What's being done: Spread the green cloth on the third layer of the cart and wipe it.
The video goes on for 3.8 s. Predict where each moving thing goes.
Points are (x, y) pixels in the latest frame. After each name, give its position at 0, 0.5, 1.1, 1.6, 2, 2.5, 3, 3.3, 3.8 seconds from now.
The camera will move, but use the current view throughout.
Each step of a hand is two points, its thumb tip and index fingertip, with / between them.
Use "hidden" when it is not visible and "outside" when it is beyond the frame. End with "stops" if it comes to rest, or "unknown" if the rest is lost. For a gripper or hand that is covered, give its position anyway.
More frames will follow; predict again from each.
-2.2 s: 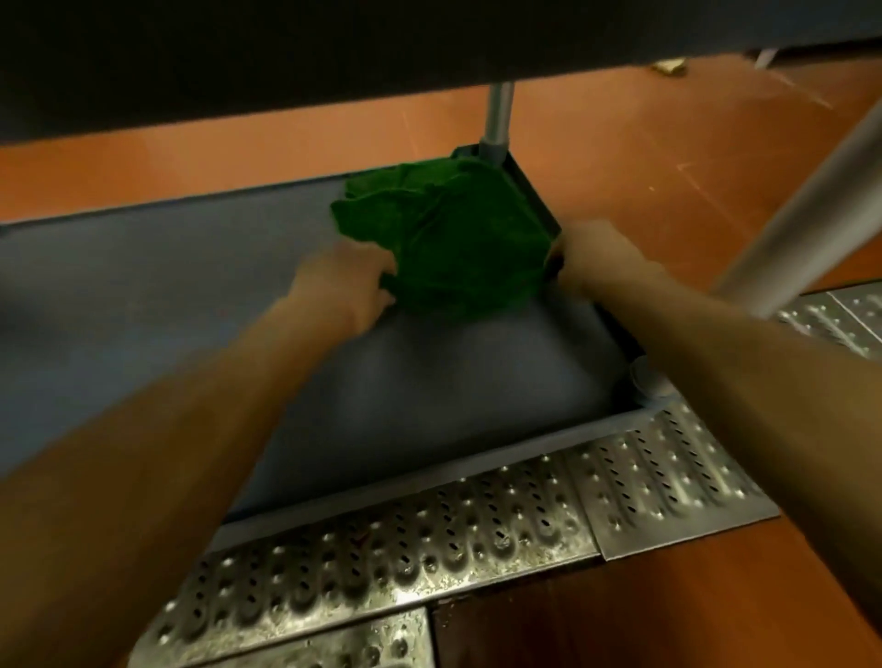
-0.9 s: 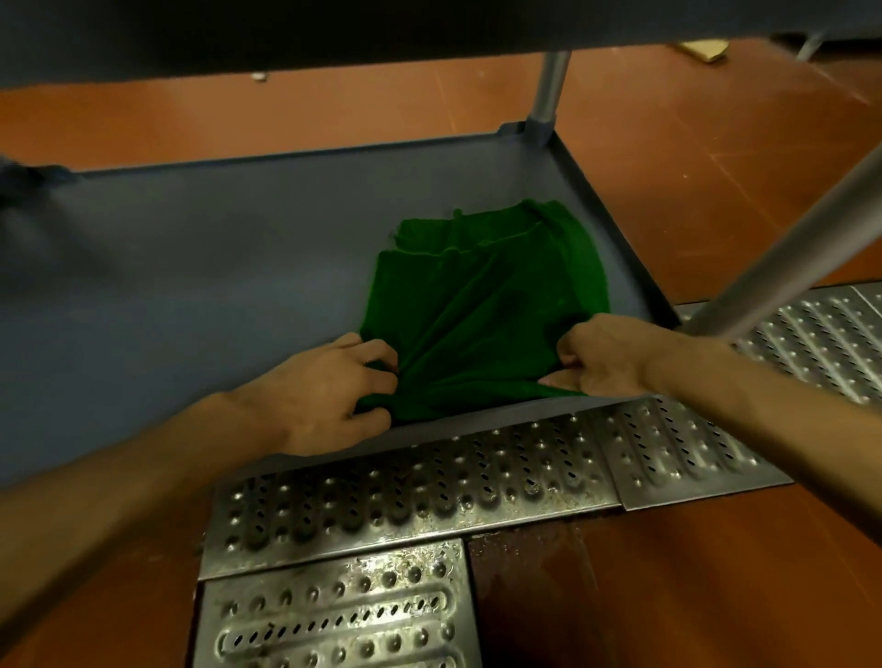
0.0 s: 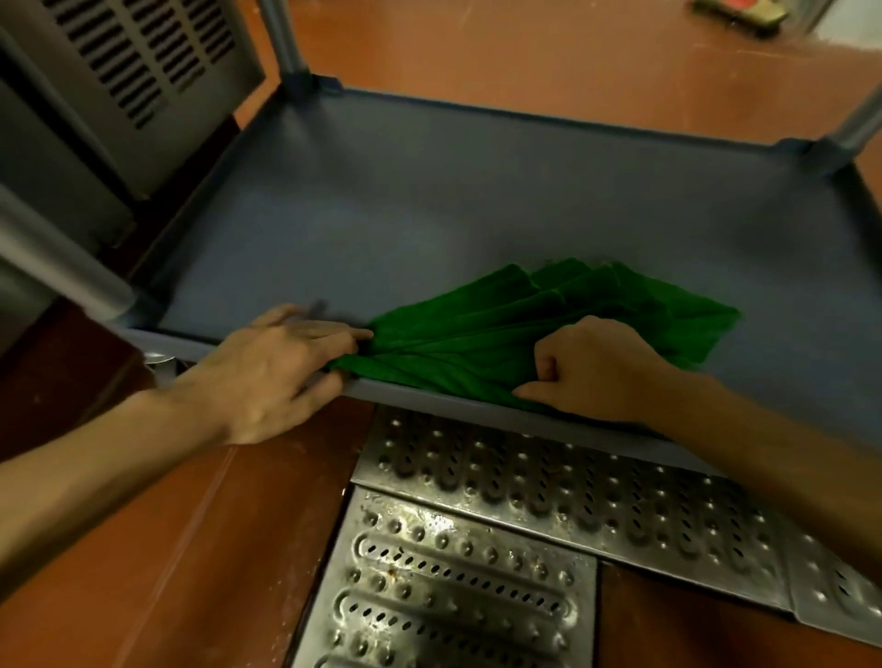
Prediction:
green cloth: (531, 328) (445, 317) (456, 331) (600, 375) (674, 387) (651, 387) (542, 349) (486, 340) (478, 334)
left hand: (346, 374)/(362, 362) (236, 361)/(247, 335) (295, 370)/(297, 350) (310, 376)/(317, 341) (295, 356)/(273, 294) (229, 291)/(182, 272) (220, 274)/(166, 265) (254, 288)/(194, 265) (389, 345)/(382, 299)
right hand: (513, 385)/(561, 383) (402, 368)/(427, 351) (431, 364)/(425, 341) (645, 407)/(630, 398) (743, 449)/(733, 335) (715, 440)/(682, 352) (572, 373)/(546, 318) (528, 323)/(504, 321) (480, 384)/(481, 327)

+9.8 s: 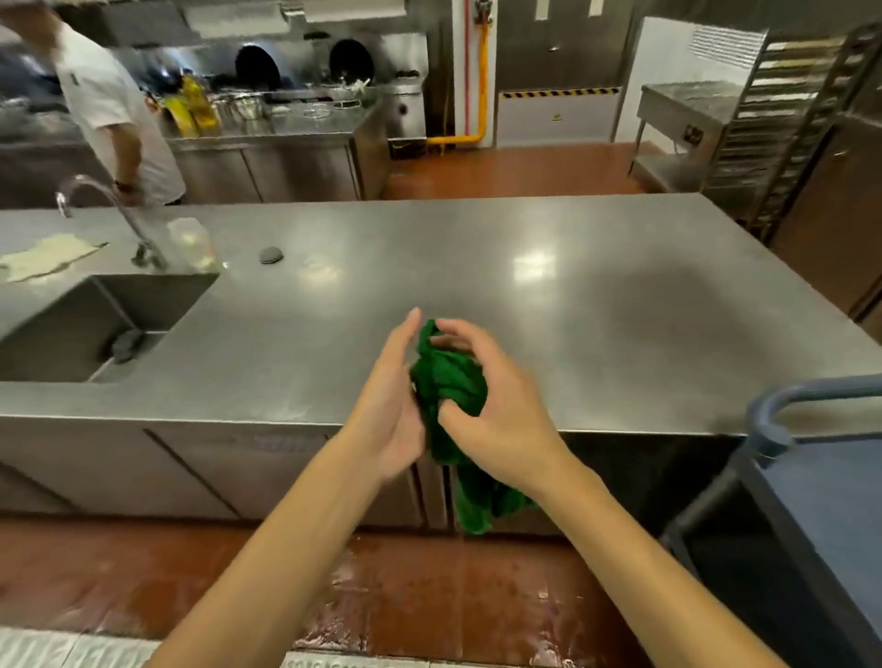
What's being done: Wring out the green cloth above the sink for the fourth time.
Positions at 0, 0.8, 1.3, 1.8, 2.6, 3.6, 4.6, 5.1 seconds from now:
green cloth: (452, 406) (41, 401) (40, 357) outside outside outside (40, 260) (34, 257)
left hand: (424, 322)/(469, 349) outside/(35, 357) (32, 382)/(81, 426) outside/(13, 307) outside (2, 234)/outside (18, 274)/(34, 277) (16, 266)/(28, 272)
right hand: (441, 403)/(434, 322) (67, 418)/(74, 348) (59, 356)/(37, 319) (23, 336)/(1, 289) outside outside (36, 224)/(54, 246) (18, 242)/(46, 250)

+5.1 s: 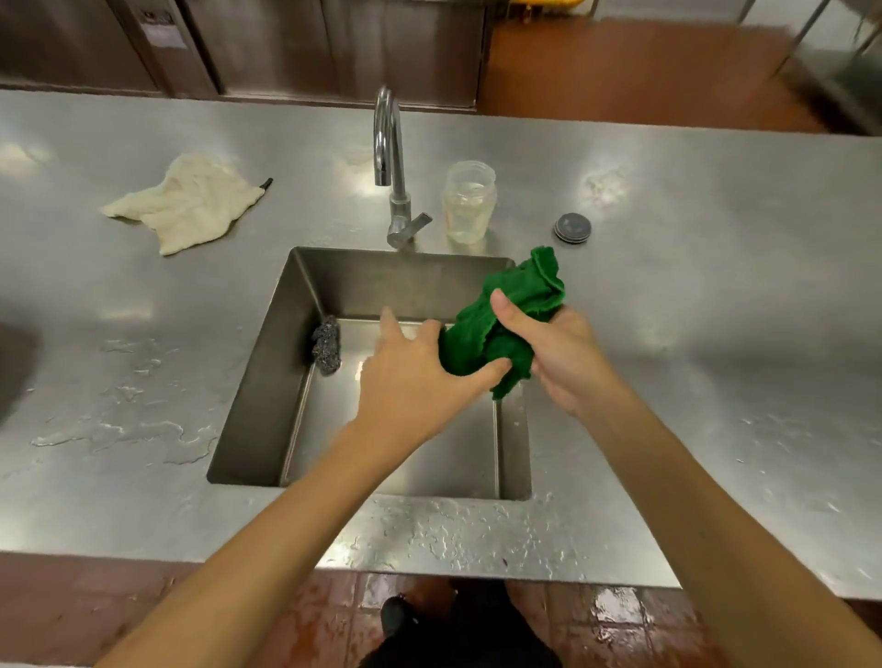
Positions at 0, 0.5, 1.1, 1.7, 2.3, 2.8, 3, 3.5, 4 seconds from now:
green cloth: (503, 328) (561, 395) (594, 466) (282, 506) outside outside (99, 454) (123, 468) (64, 470)
left hand: (502, 362)/(446, 341) (533, 343)/(529, 352) (617, 361)/(604, 380) (254, 456)/(255, 437) outside outside (40, 557)/(53, 539) (110, 562)/(119, 550) (21, 467)/(34, 450)
right hand: (492, 300)/(490, 298) (578, 380)/(579, 374) (606, 409)/(613, 362) (344, 427)/(327, 429) (168, 322)/(150, 333) (129, 357)/(91, 347) (202, 478)/(184, 482) (187, 528)/(191, 515) (82, 447)/(97, 442)

